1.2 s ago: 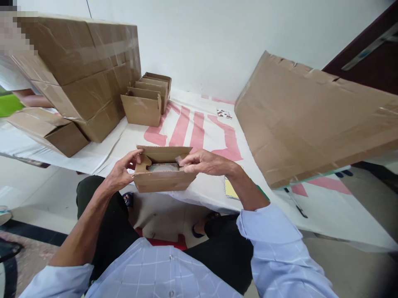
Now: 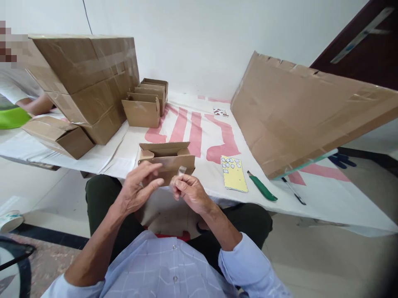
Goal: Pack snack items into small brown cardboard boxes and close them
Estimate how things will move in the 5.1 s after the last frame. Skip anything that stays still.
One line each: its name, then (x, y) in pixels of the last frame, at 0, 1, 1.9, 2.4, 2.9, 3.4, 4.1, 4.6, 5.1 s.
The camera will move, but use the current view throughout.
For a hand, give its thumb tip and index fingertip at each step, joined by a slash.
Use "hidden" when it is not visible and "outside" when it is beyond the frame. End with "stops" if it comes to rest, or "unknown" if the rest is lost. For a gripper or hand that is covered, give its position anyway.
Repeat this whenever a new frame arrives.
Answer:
strip of clear tape: (182, 171) (155, 215) (160, 218) (162, 219) (162, 211) hidden hidden hidden hidden
left hand: (161, 178)/(164, 166) (159, 213)/(158, 213) (163, 220)/(160, 217) (164, 217)/(160, 218) (163, 211)/(162, 209) (163, 207)/(164, 208) (165, 215)/(168, 213) (171, 223)/(181, 211) (178, 221)/(181, 200)
right hand: (174, 181)/(176, 189) (158, 207)/(152, 211) (162, 218)/(159, 219) (159, 218)/(160, 222) (164, 210)/(163, 214) (166, 206)/(160, 207) (163, 210)/(162, 213) (184, 193)/(168, 194) (186, 194)/(162, 198)

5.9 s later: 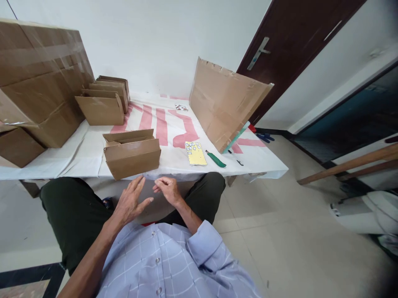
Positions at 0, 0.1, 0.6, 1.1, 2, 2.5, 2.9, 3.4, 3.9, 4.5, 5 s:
small brown cardboard box: (132, 155) (132, 155) (132, 155) (135, 152) (132, 154) (129, 152) (128, 153) (134, 152) (137, 152) (142, 155) (136, 123)
pink and white snack pack: hidden hidden hidden hidden (133, 154) (134, 154) (135, 155) (136, 153) (138, 154) (136, 135) (132, 147)
left hand: (150, 196)/(147, 178) (146, 194)/(145, 178) (91, 150)/(93, 146) (115, 152)/(117, 143) (122, 165)/(124, 146) (121, 164)/(117, 138) (120, 171)/(116, 136) (121, 169)/(116, 140) (125, 167)/(123, 138) (127, 159)/(122, 133) (122, 166)/(116, 127)
right hand: (154, 180)/(153, 185) (169, 170)/(166, 172) (218, 144)/(216, 139) (177, 140)/(174, 140) (142, 153)/(147, 153) (149, 154)/(144, 151) (148, 153)/(145, 153) (142, 157)/(138, 152) (146, 156)/(135, 150) (145, 138)/(138, 125) (138, 143)/(138, 129)

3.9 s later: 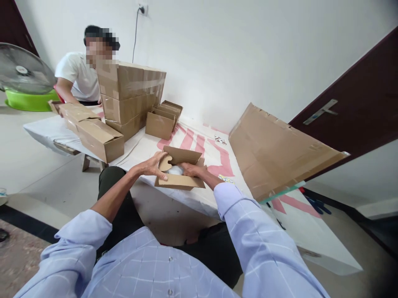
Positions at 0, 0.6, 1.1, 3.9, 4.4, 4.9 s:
small brown cardboard box: (179, 170) (180, 173) (186, 145) stops
pink and white snack pack: (176, 171) (187, 157) (191, 169) (189, 163) (191, 163) (214, 163)
left hand: (166, 180)/(170, 154) (169, 173)/(171, 149) (175, 181)/(178, 147) (174, 153)/(175, 153) (174, 151)/(176, 152) (176, 147)/(183, 148)
right hand: (181, 175)/(174, 166) (193, 161)/(190, 149) (195, 168)/(194, 155) unknown

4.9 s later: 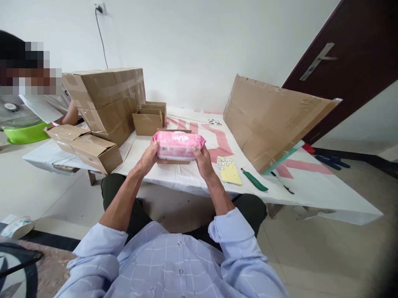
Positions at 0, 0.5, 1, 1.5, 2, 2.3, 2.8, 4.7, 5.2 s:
small brown cardboard box: (173, 159) (173, 159) (174, 142) (196, 148) (194, 148) (187, 149) (162, 144) (150, 123) (150, 123)
pink and white snack pack: (178, 146) (156, 147) (149, 130) (156, 120) (157, 126) (161, 122) (161, 122) hidden hidden
small brown cardboard box: (98, 153) (98, 153) (98, 153) (98, 153) (98, 153) (98, 153) (98, 153) (103, 151) (122, 151)
left hand: (157, 141)/(169, 140) (144, 167)/(142, 155) (141, 153)/(140, 142) (147, 143)/(146, 132) (149, 139)/(140, 133) (152, 136)/(147, 131) (161, 161)/(150, 156) (111, 145)/(98, 137) (116, 148)/(109, 147)
right hand: (194, 146)/(189, 136) (174, 171)/(181, 152) (179, 156)/(189, 136) (203, 162)/(211, 147) (200, 163)/(210, 146) (195, 164)/(205, 145) (174, 157)/(180, 137) (173, 164)/(171, 159) (140, 162)/(145, 147)

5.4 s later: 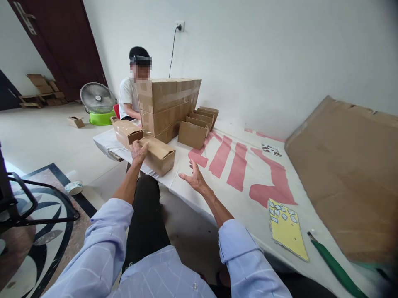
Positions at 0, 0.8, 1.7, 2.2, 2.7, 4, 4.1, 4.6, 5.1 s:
small brown cardboard box: (157, 155) (196, 185) (199, 186) (200, 187) (203, 190) stops
green utility knife: (330, 263) (330, 263) (330, 259) (253, 193) (205, 177) (200, 178) (200, 178) (266, 188) (314, 251)
left hand: (147, 144)/(141, 142) (176, 179)/(174, 178) (181, 173)/(178, 174) (184, 183)/(182, 177) (184, 188)/(183, 180) (184, 189)/(183, 180) (184, 188)/(183, 180) (184, 186)/(183, 180) (184, 180)/(182, 180)
right hand: (178, 174)/(188, 158) (221, 193)/(219, 179) (337, 271)/(342, 268) (255, 196)/(256, 199) (212, 177)/(215, 181) (207, 175)/(211, 176) (207, 175)/(211, 175) (270, 192)/(268, 193) (315, 254)/(322, 255)

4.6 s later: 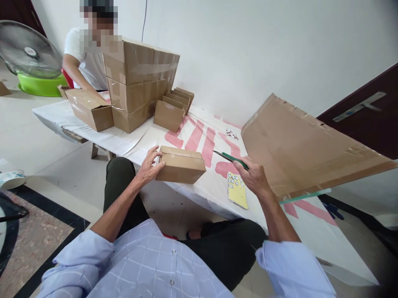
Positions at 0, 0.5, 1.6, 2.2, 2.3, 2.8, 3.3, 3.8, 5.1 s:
small brown cardboard box: (180, 166) (182, 166) (182, 168) (182, 168) (183, 168) stops
green utility knife: (232, 159) (252, 201) (198, 161) (185, 156) (186, 156) (234, 160) (250, 197) (263, 206) (263, 206)
left hand: (163, 163)/(163, 158) (164, 158)/(161, 158) (163, 167)/(165, 162) (163, 167)/(165, 162) (163, 167)/(165, 162) (162, 168)/(170, 156) (171, 170)/(173, 154) (171, 163)/(177, 154) (179, 151)/(184, 142)
right hand: (233, 163)/(231, 164) (251, 203)/(255, 203) (197, 161)/(197, 164) (189, 155)/(192, 157) (187, 155)/(192, 156) (234, 164)/(232, 165) (247, 196)/(249, 195) (207, 170)/(208, 167) (193, 184)/(191, 175)

